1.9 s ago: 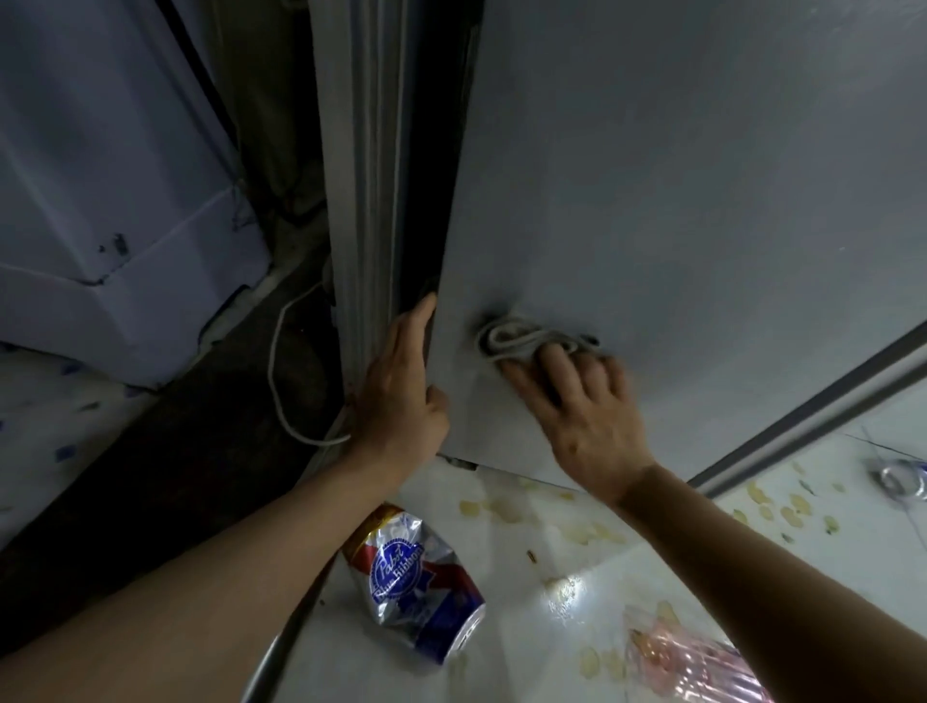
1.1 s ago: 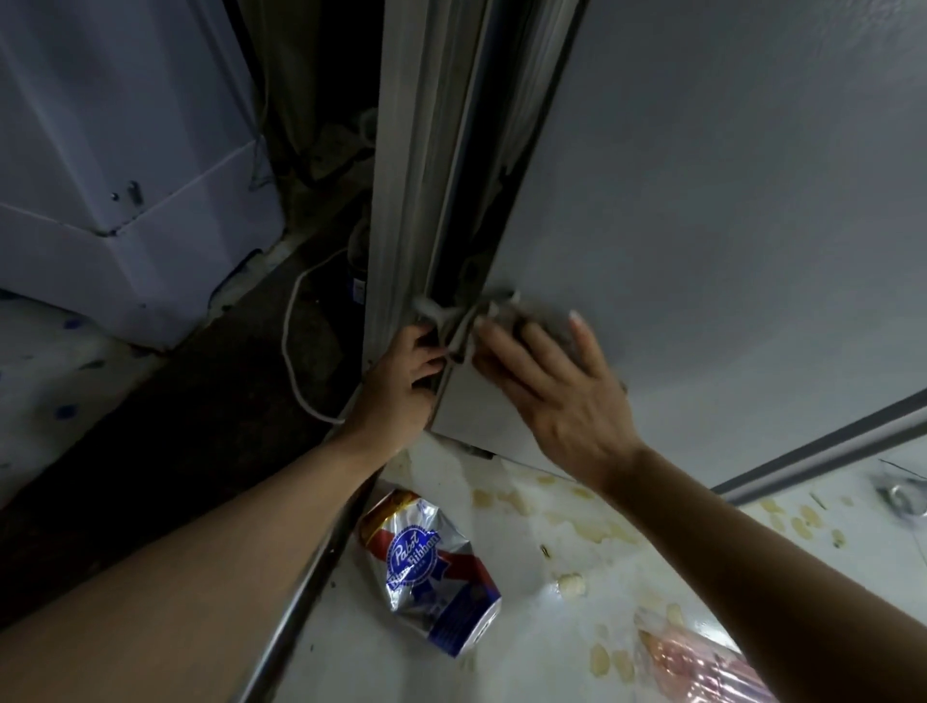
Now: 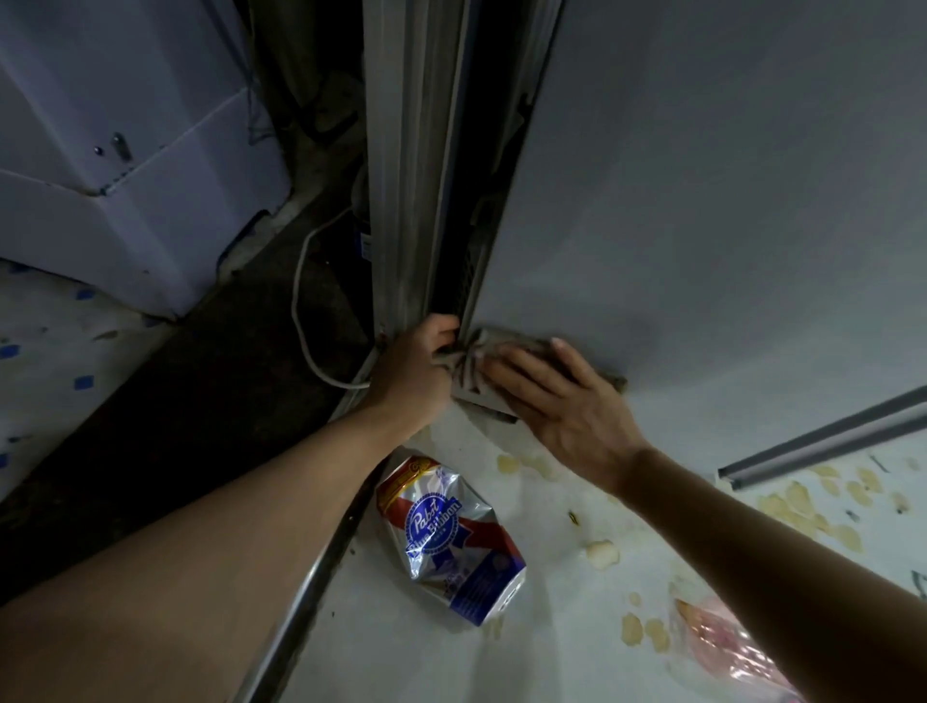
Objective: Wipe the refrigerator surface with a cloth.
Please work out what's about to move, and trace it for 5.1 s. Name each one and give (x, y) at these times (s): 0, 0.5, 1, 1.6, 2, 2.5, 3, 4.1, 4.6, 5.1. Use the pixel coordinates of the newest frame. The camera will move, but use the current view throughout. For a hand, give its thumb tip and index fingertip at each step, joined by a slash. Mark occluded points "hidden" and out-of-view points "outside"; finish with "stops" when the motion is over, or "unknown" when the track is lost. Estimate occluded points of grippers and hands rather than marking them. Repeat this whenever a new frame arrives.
gray-brown cloth: (507, 365) (537, 387) (591, 429) (648, 442) (684, 459) (738, 439) (675, 478) (436, 401) (457, 407) (510, 415)
left hand: (445, 375)/(462, 323) (466, 390)/(469, 330) (492, 392)/(469, 319) (496, 386)/(464, 320) (497, 386)/(461, 324) (497, 383)/(462, 320) (477, 390)/(458, 314) (437, 365)/(457, 320) (435, 376)/(455, 324) (454, 379)/(465, 327)
right hand: (525, 398)/(489, 367) (577, 419)/(522, 392) (609, 465)/(548, 440) (681, 475)/(617, 456) (722, 513)/(670, 482) (753, 467)/(738, 448) (682, 505)/(664, 476) (445, 388)/(441, 384) (472, 396)/(455, 392) (541, 410)/(527, 405)

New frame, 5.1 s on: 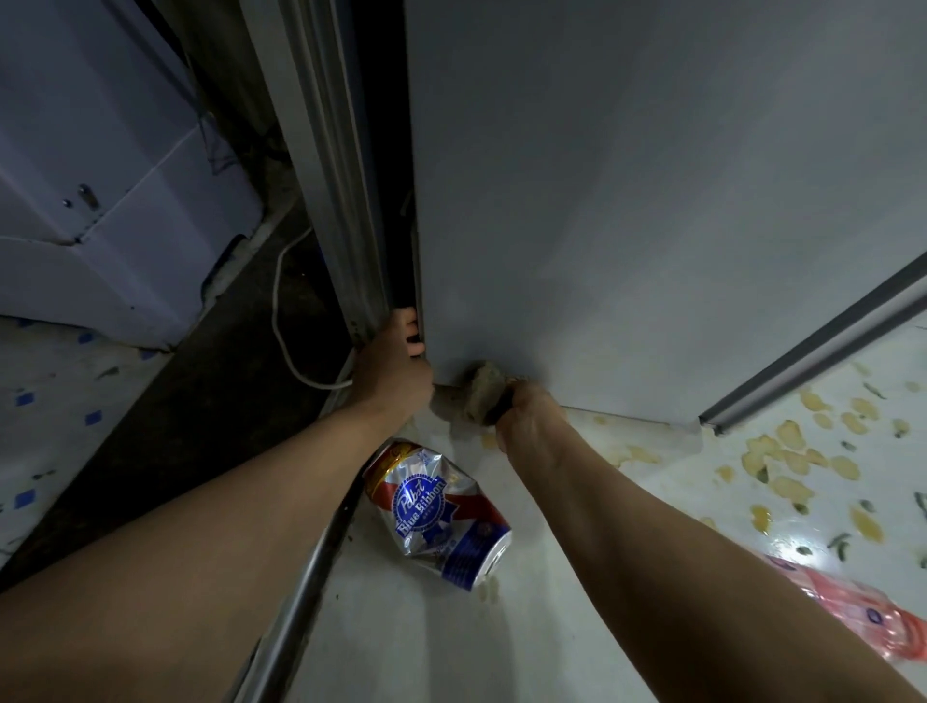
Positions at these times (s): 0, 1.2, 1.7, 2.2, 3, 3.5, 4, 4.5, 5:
gray-brown cloth: (488, 393) (499, 391) (616, 409) (704, 423) (727, 422) (696, 414) (797, 320) outside outside
left hand: (420, 365)/(426, 315) (422, 363)/(425, 313) (435, 364)/(425, 313) (459, 374)/(430, 314) (707, 371)/(753, 302) (767, 329)/(793, 305) outside outside unknown
right hand: (515, 384)/(504, 381) (525, 426)/(477, 408) (646, 468)/(611, 437) (722, 459)/(685, 420) (759, 445)/(812, 430) (730, 433)/(760, 410) (884, 345)/outside outside unknown

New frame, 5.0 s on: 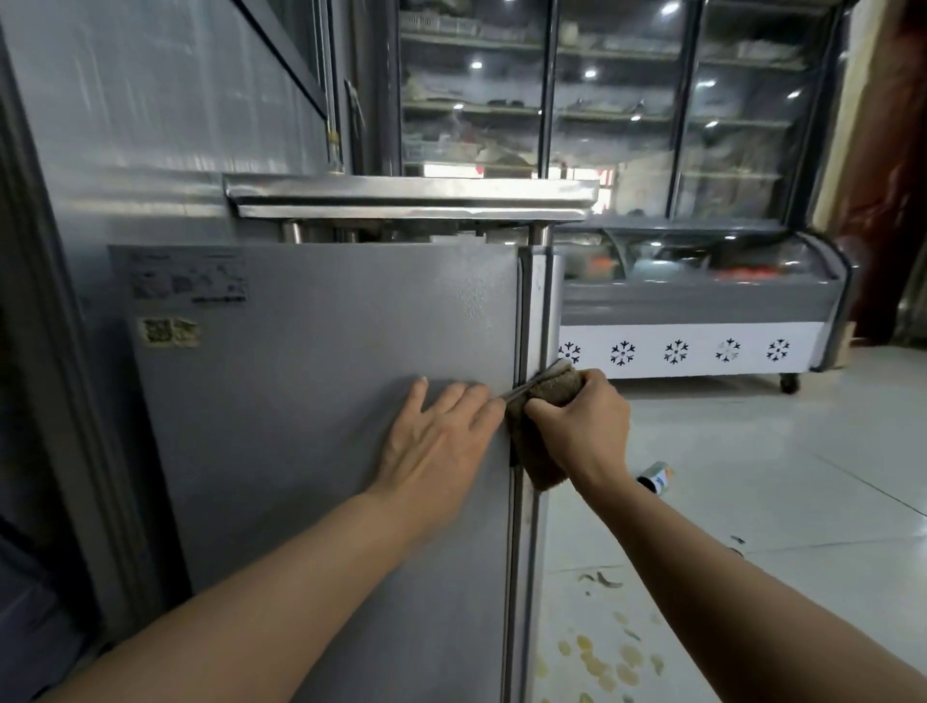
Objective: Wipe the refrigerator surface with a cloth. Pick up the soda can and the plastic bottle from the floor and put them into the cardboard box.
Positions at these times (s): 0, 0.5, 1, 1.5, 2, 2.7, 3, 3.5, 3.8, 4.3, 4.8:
gray-brown cloth: (543, 413) (550, 305) (530, 187) (464, 183) (442, 230) (427, 238) stops
left hand: (463, 431)/(505, 381) (430, 318)/(482, 265) (384, 269)/(413, 186) (377, 218)/(373, 146) (368, 121)/(361, 90) (338, 130)/(310, 129) (229, 217)/(204, 220) outside outside outside outside
right hand: (531, 396)/(561, 386) (539, 270)/(569, 266) (521, 163)/(532, 117) (456, 148)/(470, 122) (442, 150)/(437, 138) (412, 139)/(424, 149) (363, 234)/(394, 238) outside/(363, 641) outside outside outside

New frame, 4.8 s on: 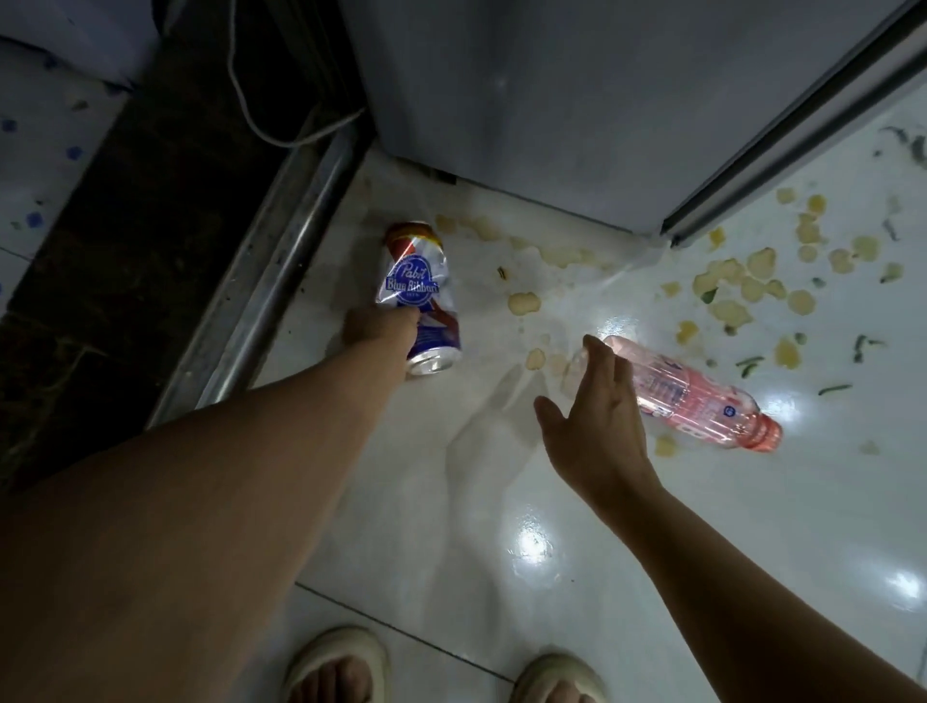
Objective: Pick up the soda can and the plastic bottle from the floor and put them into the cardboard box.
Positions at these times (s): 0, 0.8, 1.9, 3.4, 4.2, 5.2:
large dented Pabst can: (417, 297) (549, 371) hidden hidden hidden hidden
pink plastic bottle: (684, 396) (645, 393) hidden hidden hidden hidden
left hand: (426, 313)/(391, 313) (508, 361)/(494, 350) unknown
right hand: (536, 394)/(585, 325) (682, 430)/(703, 375) unknown

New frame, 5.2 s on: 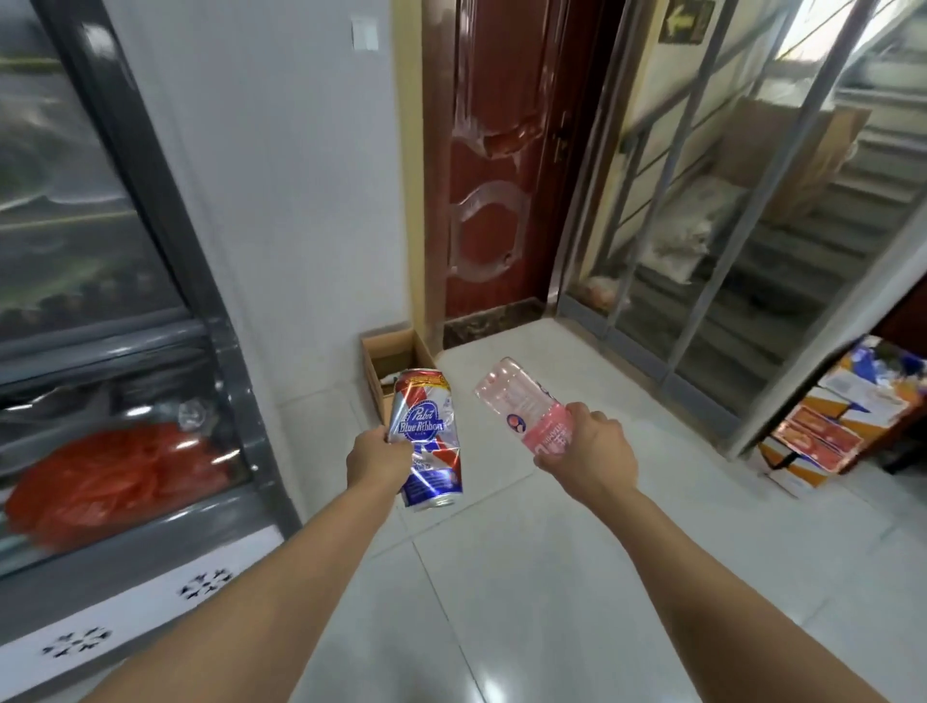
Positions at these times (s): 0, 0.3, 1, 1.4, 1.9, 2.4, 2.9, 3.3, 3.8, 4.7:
large dented Pabst can: (426, 438) (441, 368) (402, 306) (389, 324) (394, 374) (399, 407) (397, 414) (400, 419) (400, 419) hidden
pink plastic bottle: (524, 407) (517, 327) (456, 256) (423, 273) (415, 330) (412, 379) (412, 390) (404, 366) (404, 366) hidden
left hand: (404, 439)/(399, 437) (427, 350)/(423, 349) (402, 276)/(402, 279) (380, 290)/(384, 291) (383, 338)/(386, 343) (390, 379)/(390, 384) (394, 388)/(392, 392) (392, 353)/(391, 356) (380, 289)/(375, 292) (405, 280)/(393, 289)
right hand: (533, 452)/(566, 412) (524, 355)/(549, 327) (467, 265)/(477, 251) (426, 279)/(439, 271) (410, 330)/(423, 331) (408, 381)/(417, 379) (410, 390)/(419, 389) (405, 356)/(414, 355) (401, 293)/(409, 292) (425, 278)/(419, 274)

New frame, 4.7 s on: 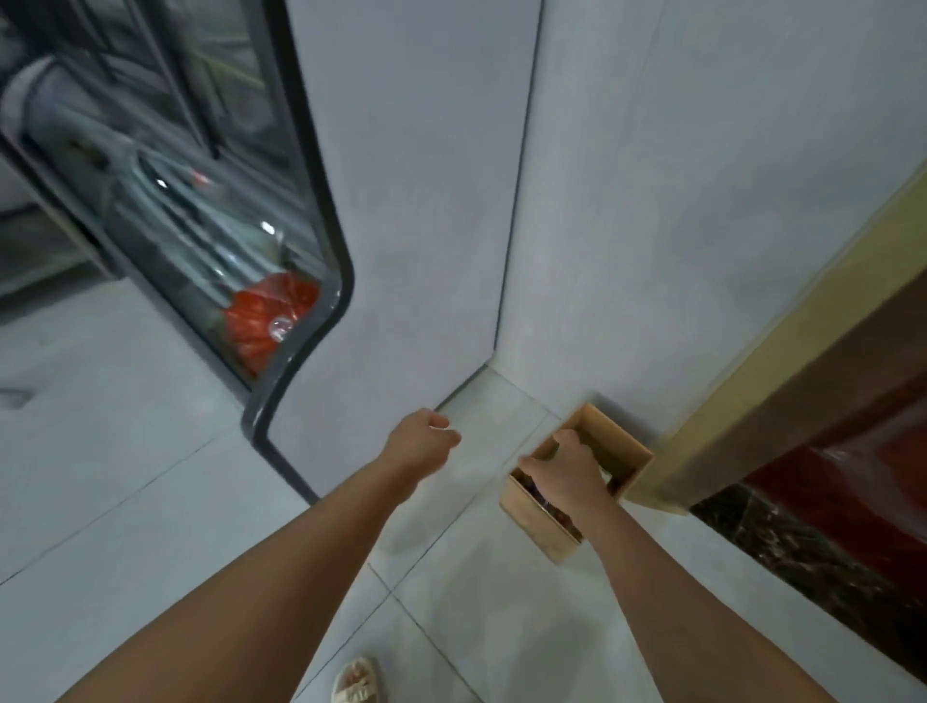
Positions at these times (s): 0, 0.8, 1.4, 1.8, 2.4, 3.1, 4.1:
left hand: (455, 431)/(448, 421) outside outside outside outside outside outside
right hand: (520, 458)/(553, 436) outside outside outside outside outside outside

